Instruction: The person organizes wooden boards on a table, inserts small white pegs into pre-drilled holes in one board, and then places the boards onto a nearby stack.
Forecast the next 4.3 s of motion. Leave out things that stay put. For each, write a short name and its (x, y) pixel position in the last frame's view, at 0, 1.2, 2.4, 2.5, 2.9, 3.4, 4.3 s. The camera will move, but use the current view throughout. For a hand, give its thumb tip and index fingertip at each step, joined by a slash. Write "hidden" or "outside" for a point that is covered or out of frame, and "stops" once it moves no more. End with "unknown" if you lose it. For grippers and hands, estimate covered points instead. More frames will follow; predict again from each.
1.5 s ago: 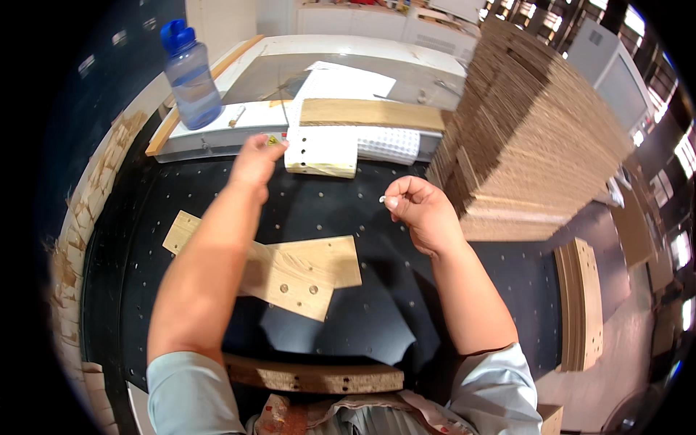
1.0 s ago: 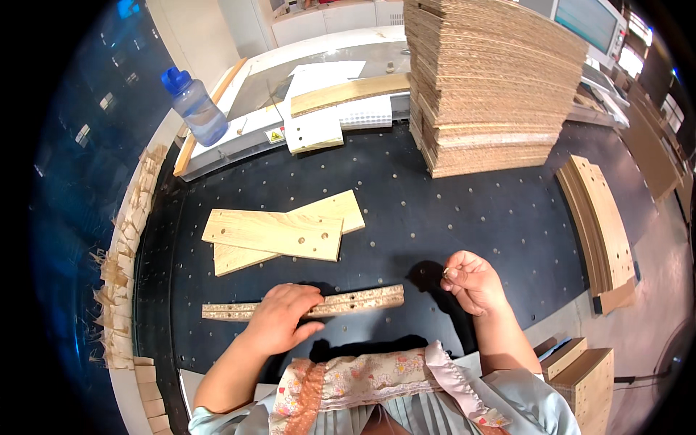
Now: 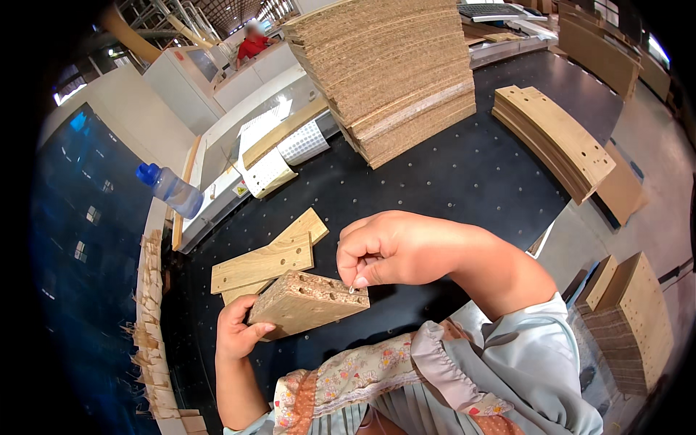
pair of drilled wooden boards: (299, 304) (296, 308) (299, 312) (297, 312) (298, 305) (313, 293) (358, 278)
small white peg: (352, 289) (341, 302) (346, 312) (341, 311) (344, 296) hidden hidden
left hand: (275, 328)/(263, 303) (273, 331)/(260, 305) (273, 334)/(260, 309) (271, 335)/(258, 308) (274, 328)/(261, 301) (285, 316)/(275, 293) (368, 276)/(362, 264)
right hand: (361, 286)/(356, 283) (352, 291)/(341, 273) (342, 296)/(336, 279) (337, 292)/(332, 281) (335, 275)/(332, 278) (357, 262)/(344, 264) (414, 289)/(380, 261)

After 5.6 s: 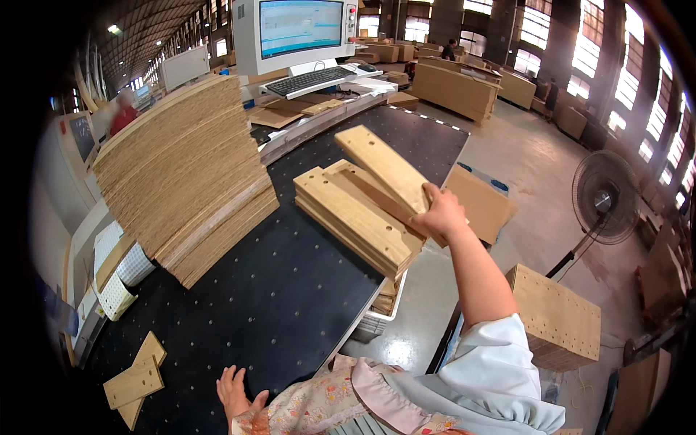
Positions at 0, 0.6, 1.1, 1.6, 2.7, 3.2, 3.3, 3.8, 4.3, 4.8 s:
pair of drilled wooden boards: (391, 174) (380, 188) (379, 190) (379, 191) stops
stack of drilled wooden boards: (375, 201) (375, 201) (375, 201) (375, 201) (391, 203) (391, 198) stops
left hand: (265, 397)/(240, 373) (254, 390)/(237, 369) (254, 385)/(236, 368) (250, 386)/(247, 378) (246, 386)/(232, 369) (240, 389)/(238, 379) (240, 390)/(238, 379) (248, 388)/(242, 378) stops
right hand: (417, 220)/(429, 186) (402, 226)/(408, 195) (404, 228)/(402, 193) (403, 229)/(403, 192) (421, 241)/(449, 213) (413, 242)/(444, 211) stops

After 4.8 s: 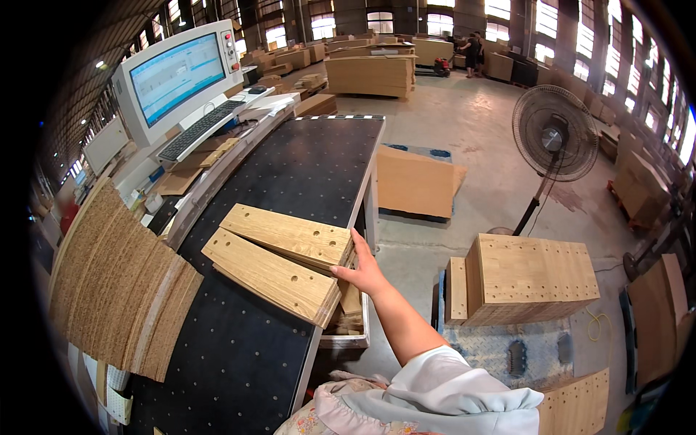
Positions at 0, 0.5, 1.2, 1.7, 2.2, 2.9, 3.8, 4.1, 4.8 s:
right hand: (334, 270)/(353, 229) (334, 269)/(352, 228) (335, 272)/(352, 231) (335, 273)/(352, 231) (336, 277)/(353, 232) (337, 278)/(356, 232) (360, 245)/(372, 240) (338, 240)/(357, 234) (354, 240)/(367, 244)

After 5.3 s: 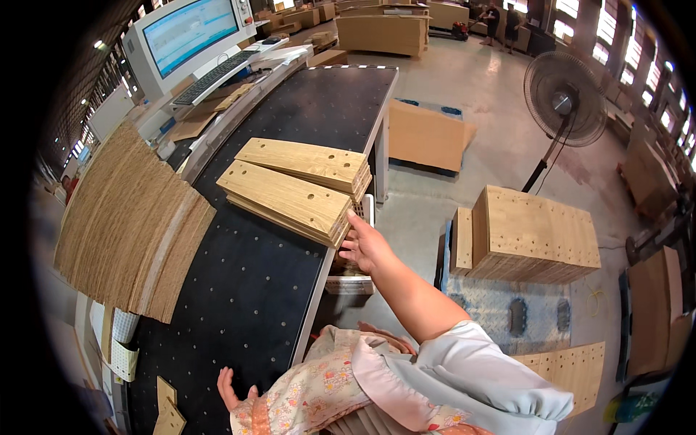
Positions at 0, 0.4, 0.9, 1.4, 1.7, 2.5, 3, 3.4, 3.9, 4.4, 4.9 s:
stack of drilled wooden boards: (285, 201) (287, 195) (298, 210) (293, 214) (297, 212) (328, 241) (306, 265) (309, 272) (316, 285) (416, 367) (424, 399)
left hand: (252, 385)/(230, 369) (267, 367)/(247, 343) (259, 368)/(237, 344) (260, 340)/(239, 317) (265, 286)/(249, 268) (258, 201)/(267, 207) (236, 266)/(244, 224) (240, 275)/(244, 231) (229, 253)/(240, 233) (410, 315)/(412, 302) (444, 364)/(440, 357)
right hand: (353, 211)/(345, 219) (332, 205)/(335, 209) (354, 221)/(353, 228) (362, 229)/(359, 240) (348, 232)/(347, 239) (407, 279)/(405, 275) (388, 325)/(407, 272) (382, 333)/(398, 284) (385, 356)/(410, 309) (433, 434)/(446, 417) outside

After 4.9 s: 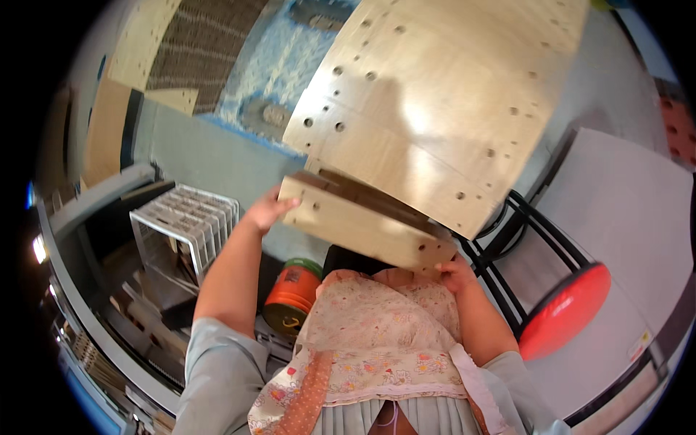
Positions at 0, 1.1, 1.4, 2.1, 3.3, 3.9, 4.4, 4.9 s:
stack of drilled wooden boards: (368, 225) (352, 181) (353, 180) (344, 176) (303, 170) (303, 170) (340, 174) (340, 179)
left hand: (298, 201)/(298, 189) (322, 177)/(343, 160) (314, 171)/(337, 155) (323, 157)/(321, 145) (327, 156)/(327, 142) (328, 158)/(327, 141) (332, 160)/(324, 138) (286, 209)/(295, 208)
right hand: (437, 268)/(435, 244) (446, 245)/(449, 238) (452, 258)/(459, 244) (464, 213)/(452, 210) unknown

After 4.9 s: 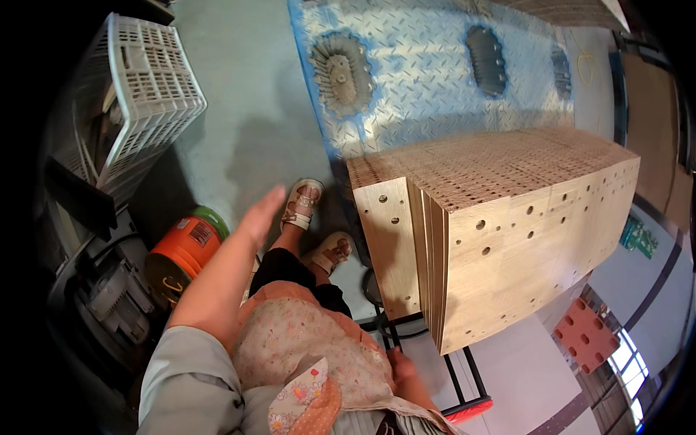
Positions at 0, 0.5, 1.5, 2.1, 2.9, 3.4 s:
left hand: (279, 191)/(278, 187) (267, 252)/(253, 224) unknown
right hand: (396, 348)/(385, 347) (374, 338)/(371, 328) unknown

